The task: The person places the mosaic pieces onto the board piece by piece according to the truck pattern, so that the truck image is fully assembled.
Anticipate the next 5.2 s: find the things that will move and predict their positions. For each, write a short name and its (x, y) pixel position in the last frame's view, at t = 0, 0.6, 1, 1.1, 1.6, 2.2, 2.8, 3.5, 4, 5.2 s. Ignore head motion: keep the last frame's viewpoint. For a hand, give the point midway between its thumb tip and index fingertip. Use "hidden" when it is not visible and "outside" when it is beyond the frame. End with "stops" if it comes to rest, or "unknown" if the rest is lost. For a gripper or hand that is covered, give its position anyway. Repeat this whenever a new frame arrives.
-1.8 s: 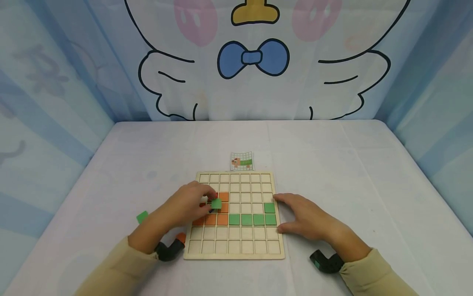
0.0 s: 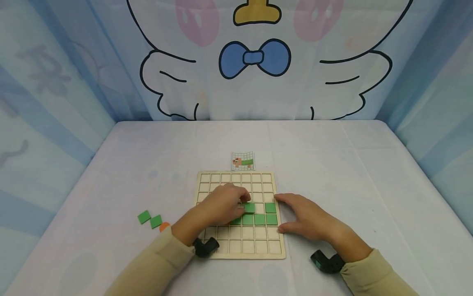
green square tile: (249, 208) (254, 208) (254, 208) (254, 208) (258, 208) stops
left hand: (248, 204) (252, 203) (253, 204) (254, 204) (258, 204) stops

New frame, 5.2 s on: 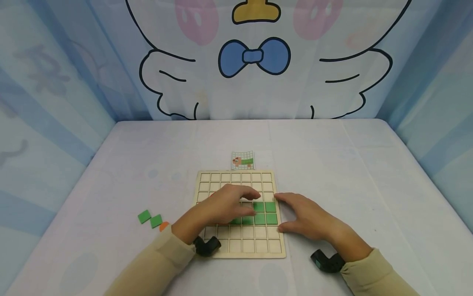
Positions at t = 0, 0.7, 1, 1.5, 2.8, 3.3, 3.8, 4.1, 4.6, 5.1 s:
green square tile: (156, 221) (156, 221) (156, 221) (156, 221) (156, 221) (156, 220) (158, 219) (159, 217) (163, 213) (177, 208)
left hand: (259, 204) (227, 197) (205, 195) (181, 198) (160, 217) (160, 221) (160, 220) (162, 218) (166, 213) (179, 208)

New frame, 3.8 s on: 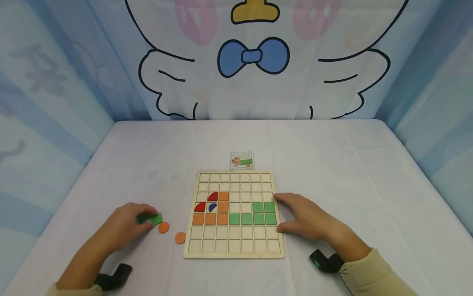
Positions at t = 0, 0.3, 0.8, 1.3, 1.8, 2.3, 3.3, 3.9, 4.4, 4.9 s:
green square tile: (157, 219) (158, 217) (162, 212) (176, 207) (192, 202) (206, 203) (231, 205) (235, 205) (239, 206) (242, 207)
left hand: (159, 220) (160, 218) (165, 213) (178, 208) (193, 204) (207, 204) (232, 204) (238, 203) (240, 203) (243, 203)

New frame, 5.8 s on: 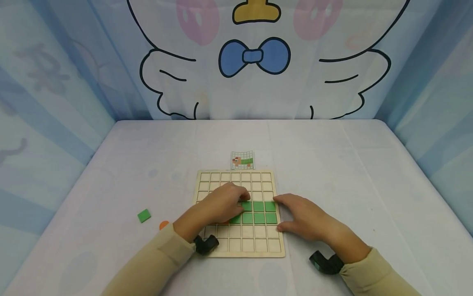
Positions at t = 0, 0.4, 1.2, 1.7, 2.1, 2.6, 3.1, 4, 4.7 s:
left hand: (248, 202) (249, 203) (246, 200) (232, 196) (215, 195) (194, 193) (174, 195) (148, 209) (147, 214)

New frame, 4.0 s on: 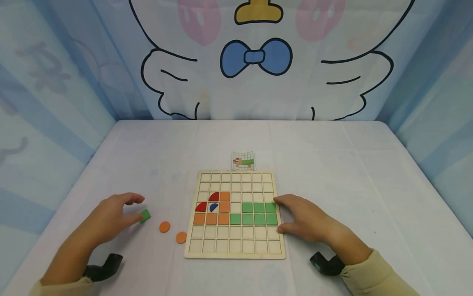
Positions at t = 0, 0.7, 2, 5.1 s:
green square tile: (145, 215) (144, 215) (171, 203) (236, 207)
left hand: (148, 209) (147, 215) (174, 206) (238, 203)

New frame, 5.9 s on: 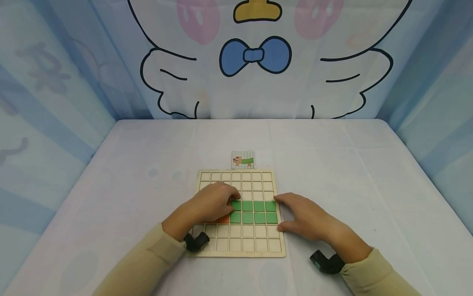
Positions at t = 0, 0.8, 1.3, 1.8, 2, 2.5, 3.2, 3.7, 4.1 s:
left hand: (238, 202) (237, 203) (237, 204) (237, 203) (238, 203) (238, 204) (237, 204) (224, 201) (209, 205)

